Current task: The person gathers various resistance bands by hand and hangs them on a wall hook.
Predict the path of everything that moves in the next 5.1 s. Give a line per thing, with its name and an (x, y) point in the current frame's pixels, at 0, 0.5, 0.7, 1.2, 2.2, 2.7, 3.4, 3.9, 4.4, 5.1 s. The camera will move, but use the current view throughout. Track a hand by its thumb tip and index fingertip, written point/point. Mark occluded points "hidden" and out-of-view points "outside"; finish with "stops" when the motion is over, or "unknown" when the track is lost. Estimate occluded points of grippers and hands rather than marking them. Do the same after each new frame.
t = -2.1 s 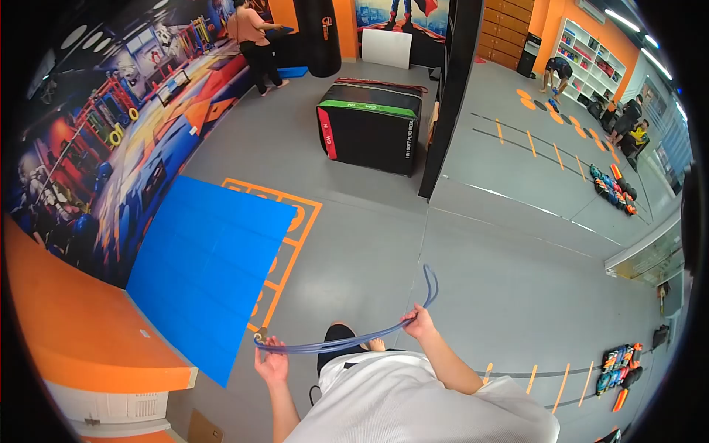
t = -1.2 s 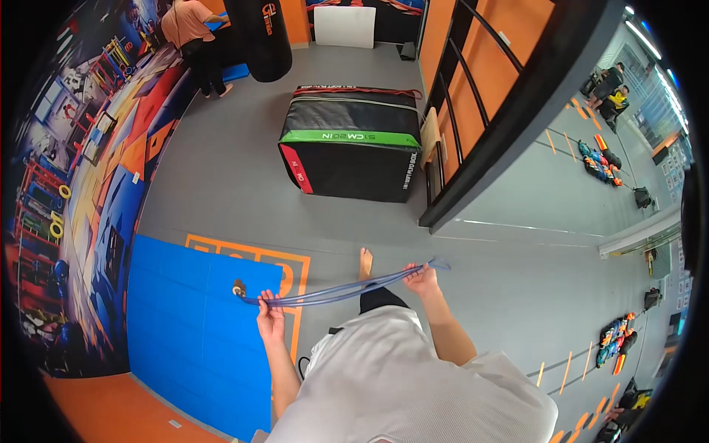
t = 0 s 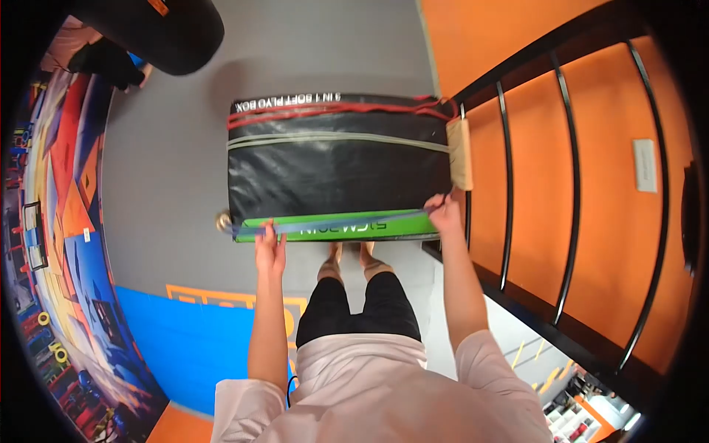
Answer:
blue resistance tube with metal clips: (338, 221) (335, 152) (331, 141) (345, 155) (345, 155) hidden hidden hidden hidden hidden
left hand: (266, 228)/(264, 223) (269, 155)/(267, 153) (270, 144)/(272, 143) (271, 156)/(273, 170) (453, 418)/(449, 412) outside outside outside outside outside
right hand: (450, 193)/(443, 197) (430, 146)/(421, 146) (429, 137)/(423, 138) (433, 175)/(425, 180) outside/(420, 439) outside outside outside outside outside

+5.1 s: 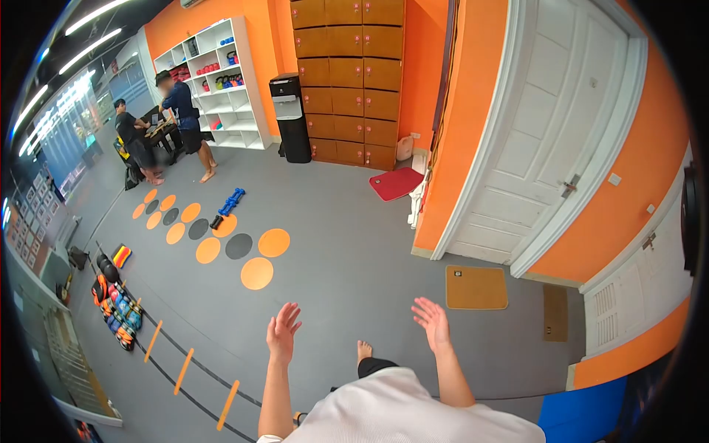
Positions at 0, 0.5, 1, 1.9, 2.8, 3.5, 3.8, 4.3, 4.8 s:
black jump rope: hidden hidden (455, 68) (455, 68) (459, 42) (383, 66) (366, 123) (318, 170) (362, 222)
left hand: (274, 319)/(292, 305) (251, 218)/(262, 214) (320, 116)/(329, 119) (445, 82)/(445, 78) (436, 72)/(439, 75) (403, 99)/(404, 102) (391, 148)/(390, 153) (403, 210)/(402, 214) (467, 239)/(467, 244)
right hand: (438, 305)/(422, 299) (373, 162)/(363, 163) (416, 143)/(410, 143) (429, 86)/(433, 85) (444, 3)/(444, 8) (364, 27)/(368, 31) (352, 77)/(358, 82) (277, 118)/(287, 118) (255, 203)/(260, 202)

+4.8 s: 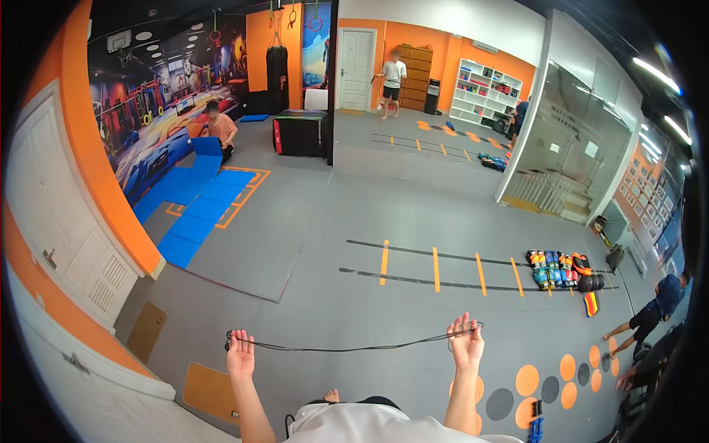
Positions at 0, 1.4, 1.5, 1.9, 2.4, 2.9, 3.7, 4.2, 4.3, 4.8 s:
black jump rope: (354, 349) (316, 166) (314, 159) (306, 143) (294, 133) (283, 115) (300, 113) stops
left hand: (233, 336)/(234, 332) (261, 176)/(262, 175) (262, 167)/(264, 166) (262, 145)/(263, 144) (253, 144)/(254, 143) (255, 117)/(255, 118) (278, 112)/(278, 114) (275, 112)/(276, 112) (276, 113)/(277, 113) (287, 108)/(287, 112)
right hand: (481, 324)/(475, 321) (367, 165)/(365, 164) (364, 157)/(362, 156) (346, 145)/(345, 145) (322, 129)/(321, 128) (314, 118)/(313, 117) (329, 118)/(328, 117) stops

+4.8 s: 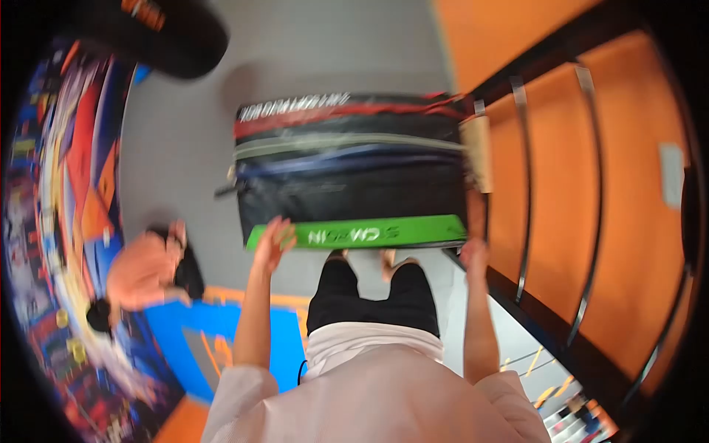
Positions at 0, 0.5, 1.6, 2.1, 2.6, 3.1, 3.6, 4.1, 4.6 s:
left hand: (275, 223)/(281, 217) (354, 259)/(362, 258) (486, 441)/(484, 438) (521, 439)/(517, 438) outside (538, 439)/(533, 440) outside outside outside
right hand: (475, 241)/(471, 242) (446, 399)/(446, 394) outside outside outside outside outside outside outside

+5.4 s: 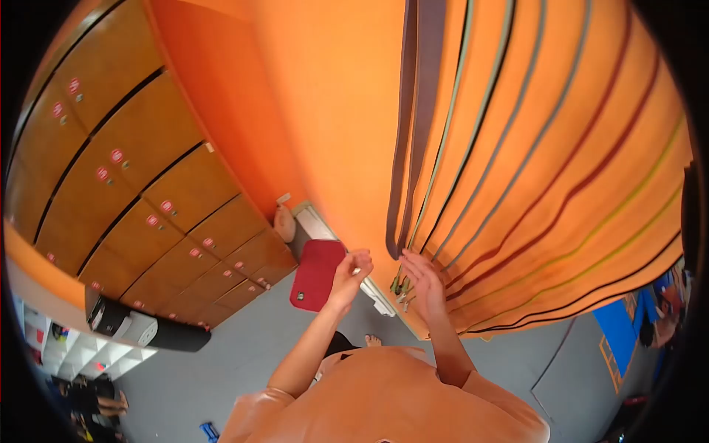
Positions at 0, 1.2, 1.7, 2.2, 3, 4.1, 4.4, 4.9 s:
wide purple resistance band: (418, 116) outside (381, 392) outside (561, 434) hidden hidden hidden
left hand: (371, 265)/(367, 252) (381, 196)/(381, 192) (406, 260)/(406, 254) (446, 369)/(443, 370) (592, 368)/(593, 373) (637, 379)/(635, 381) unknown

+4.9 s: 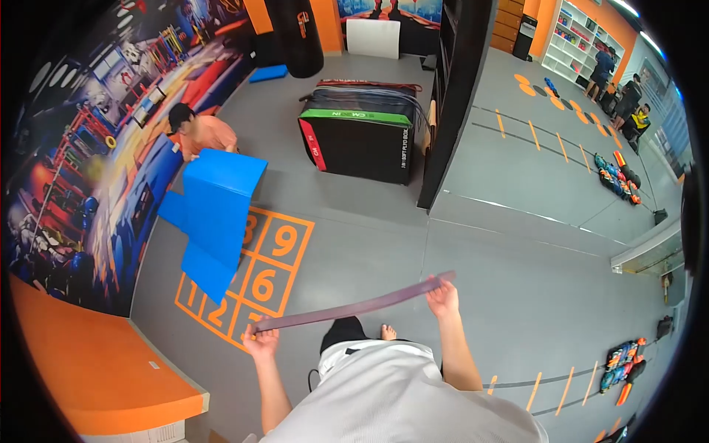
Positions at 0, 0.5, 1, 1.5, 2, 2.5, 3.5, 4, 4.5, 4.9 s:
wide purple resistance band: (354, 309) (342, 195) (341, 142) (353, 115) (362, 109) (362, 109) hidden hidden hidden hidden
left hand: (250, 328)/(258, 320) (262, 211)/(268, 205) (277, 138)/(276, 138) (309, 112)/(299, 115) (310, 105)/(309, 109) (349, 84)/(351, 87) (422, 213)/(420, 220) (503, 320)/(498, 323) (543, 425)/(538, 425) outside
right hand: (443, 281)/(437, 277) (416, 187)/(410, 184) (412, 151)/(411, 151) (417, 120)/(416, 121) (412, 118)/(411, 121) (369, 117)/(371, 122) (324, 275)/(338, 277) (377, 385)/(387, 384) outside outside

